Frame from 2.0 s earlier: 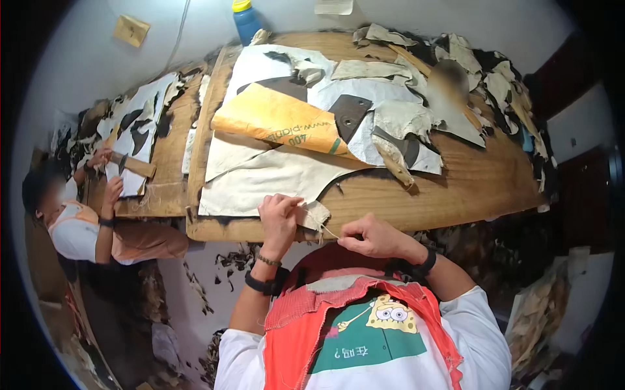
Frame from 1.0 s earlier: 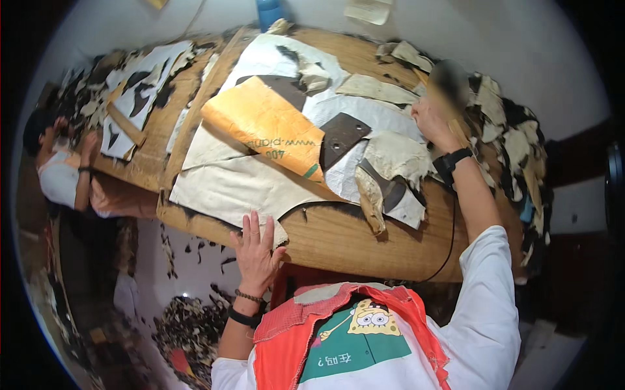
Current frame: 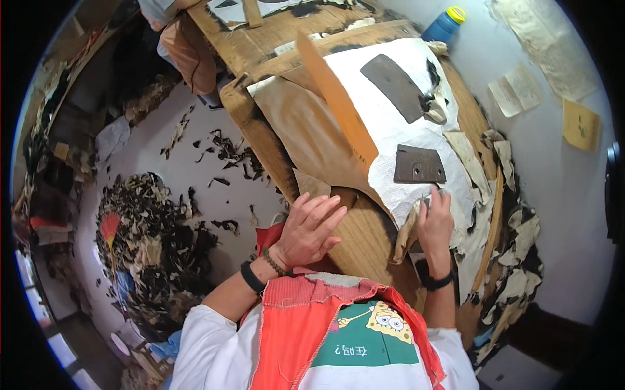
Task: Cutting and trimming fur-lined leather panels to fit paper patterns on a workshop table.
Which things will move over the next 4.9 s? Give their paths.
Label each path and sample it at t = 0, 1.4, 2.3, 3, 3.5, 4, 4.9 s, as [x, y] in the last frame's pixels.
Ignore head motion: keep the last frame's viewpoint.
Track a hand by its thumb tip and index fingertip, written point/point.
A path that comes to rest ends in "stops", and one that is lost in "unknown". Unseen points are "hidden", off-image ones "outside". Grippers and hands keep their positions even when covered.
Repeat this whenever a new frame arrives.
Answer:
wide-bladed metal knife: [428, 200] [326, 164] [362, 207] [316, 167] [325, 169] [319, 179] [448, 329]
ragged cream pelt with tan tail: [408, 232] [408, 232] [408, 232] [408, 232] [408, 232] [408, 232] [441, 205]
left hand: [341, 238]/[343, 210] [293, 173]/[291, 171] [292, 217]/[290, 208] [320, 187]/[317, 187] [329, 187]/[329, 187] [320, 203]/[314, 200] [440, 163]/[433, 162]
right hand: [426, 204]/[432, 187] [310, 173]/[303, 165] [344, 201]/[350, 217] [329, 196]/[345, 194] [328, 195]/[343, 191] [309, 212]/[342, 207] [478, 324]/[472, 317]

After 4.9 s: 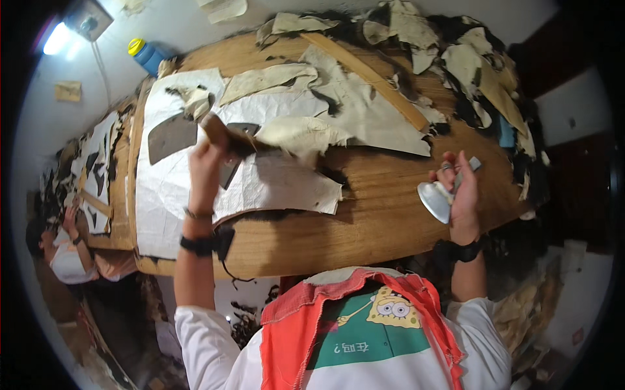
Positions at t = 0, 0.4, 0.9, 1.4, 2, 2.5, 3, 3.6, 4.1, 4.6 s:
white and orange pattern sheet: [229, 175] [229, 175] [204, 191] [202, 204] [202, 204] [202, 204] [202, 204] [192, 182] stops
wide-bladed metal knife: [441, 193] [443, 176] [315, 151] [272, 187] [272, 191] [318, 174] [325, 158] [257, 156] [277, 142] [277, 142]
ragged cream pelt with tan tail: [288, 136] [194, 140] stops
small cream and black fur offcut: hidden hidden hidden hidden hidden [317, 204] [294, 251] [291, 252] [300, 254] [234, 264]
long tapered cream fur piece: [266, 80] [266, 80] [266, 80] [266, 80] [266, 80] [266, 80] [266, 80] [266, 80] [266, 82] [274, 50]
left hand: [222, 140]/[228, 140] [312, 214]/[317, 188] [257, 187]/[223, 179] [290, 212]/[286, 220] [291, 214]/[286, 217] [303, 214]/[301, 217] [279, 249]/[248, 238] [249, 179]/[239, 186] [301, 258]/[295, 255] [271, 244]/[267, 244]
right hand: [463, 152]/[446, 157] [450, 147]/[444, 149] [309, 153]/[302, 168] [278, 202]/[278, 204] [278, 208]/[272, 209] [325, 192]/[317, 193] [337, 181]/[321, 181] [273, 158]/[268, 150] [300, 65]/[305, 63] [291, 52]/[292, 55]

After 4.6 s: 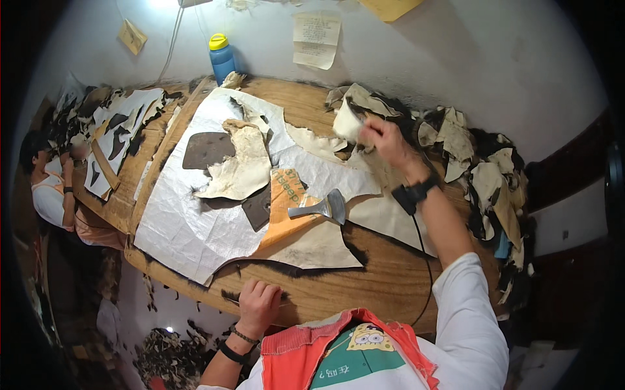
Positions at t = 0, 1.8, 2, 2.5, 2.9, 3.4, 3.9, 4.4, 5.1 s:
long tapered cream fur piece: [349, 122] [328, 277] [321, 276] [337, 280] [319, 284] [323, 284] [318, 288] [319, 288] [334, 291]
needle with pale thread: hidden [449, 253] [451, 257] [455, 274] [477, 270] [474, 272] stops
left hand: [279, 292]/[277, 291] [299, 275]/[293, 273] [286, 273]/[281, 271] [316, 283]/[315, 274] [405, 277]/[408, 272] [409, 282]/[411, 280] [402, 264]/[401, 271] [400, 260]/[401, 264] [412, 268]/[411, 273]
right hand: [363, 132]/[361, 134] [465, 235]/[467, 246] [474, 239]/[478, 249] [477, 258]/[479, 261] [424, 265]/[423, 270] [417, 274]/[404, 276] [438, 262]/[440, 258] [412, 283]/[410, 282] [424, 269]/[419, 271]

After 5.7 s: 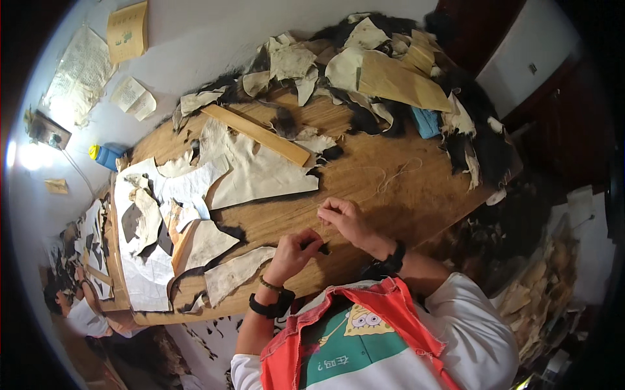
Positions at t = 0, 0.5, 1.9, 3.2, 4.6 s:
needle with pale thread: [388, 179] [378, 191] [397, 233] [485, 186] hidden
black fur scrap: hidden hidden hidden [384, 119] [377, 132]
left hand: [318, 240]/[318, 240] [293, 230]/[296, 235] [351, 271]/[357, 266] [359, 159]/[354, 154] [246, 285]/[225, 279]
right hand: [320, 208]/[319, 213] [342, 215]/[343, 216] [475, 209]/[468, 200] [496, 194]/[497, 195] [396, 121]/[401, 112]

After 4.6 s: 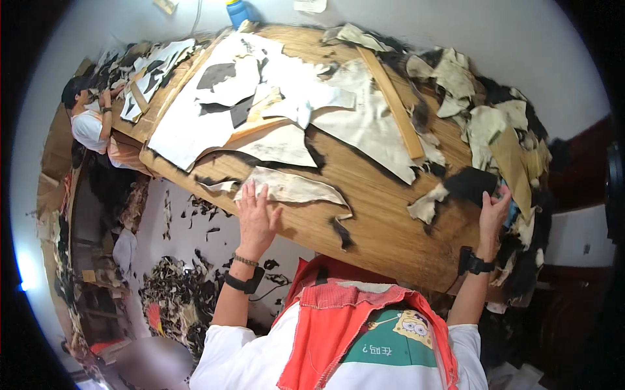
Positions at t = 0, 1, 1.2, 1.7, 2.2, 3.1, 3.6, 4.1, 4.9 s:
wide-bladed metal knife: [290, 110] [290, 110] [290, 110] [290, 110] [290, 110] [290, 110] [290, 110] [290, 110] [271, 116]
long tapered cream fur piece: [291, 188] [352, 197] [361, 198] [348, 197] stops
cream strip with grey-brown fur: [420, 114] [420, 114] [417, 105] [405, 78] [319, 177] [253, 163] [285, 176] [286, 178] [281, 173]
left hand: [276, 207]/[264, 186] [310, 194]/[306, 189] [322, 201]/[317, 195] [315, 199]/[314, 191] [289, 200]/[293, 189] [320, 220]/[322, 218] [271, 166]/[274, 157] [261, 172]/[252, 172] [255, 155]/[241, 130]
right hand: [490, 190]/[498, 187] [416, 126]/[425, 130] [410, 95]/[422, 93] [429, 92]/[418, 87] [368, 158]/[357, 153] [242, 146]/[242, 140] [312, 196]/[322, 193] [319, 179]/[327, 185] [287, 122]/[285, 119]

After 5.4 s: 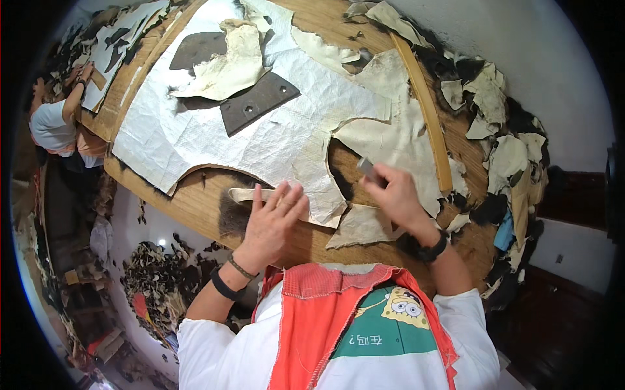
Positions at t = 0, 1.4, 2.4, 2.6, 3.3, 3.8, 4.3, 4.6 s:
white and orange pattern sheet: [229, 132] [217, 116] [225, 106] stops
wide-bladed metal knife: [370, 173] [348, 187] [333, 126] [330, 116] stops
cream strip with grey-brown fur: [244, 200] [244, 200] [244, 200] [244, 200] [244, 200] [244, 200] [310, 203] [311, 205]
needle with pale thread: hidden hidden hidden hidden hidden hidden [460, 276] [331, 196]
left hand: [282, 221]/[302, 196] [281, 168]/[279, 165] [306, 270]/[310, 257] [339, 281]/[339, 269] [382, 302]/[384, 297] [295, 220]/[298, 213] [314, 195]/[320, 188] [316, 197]/[323, 189]
right hand: [364, 181]/[372, 180] [357, 193]/[359, 179] [468, 246]/[463, 245] [470, 278]/[466, 280] [478, 306]/[480, 305] [501, 250]/[498, 243] [335, 199]/[343, 191] [335, 207]/[340, 199]

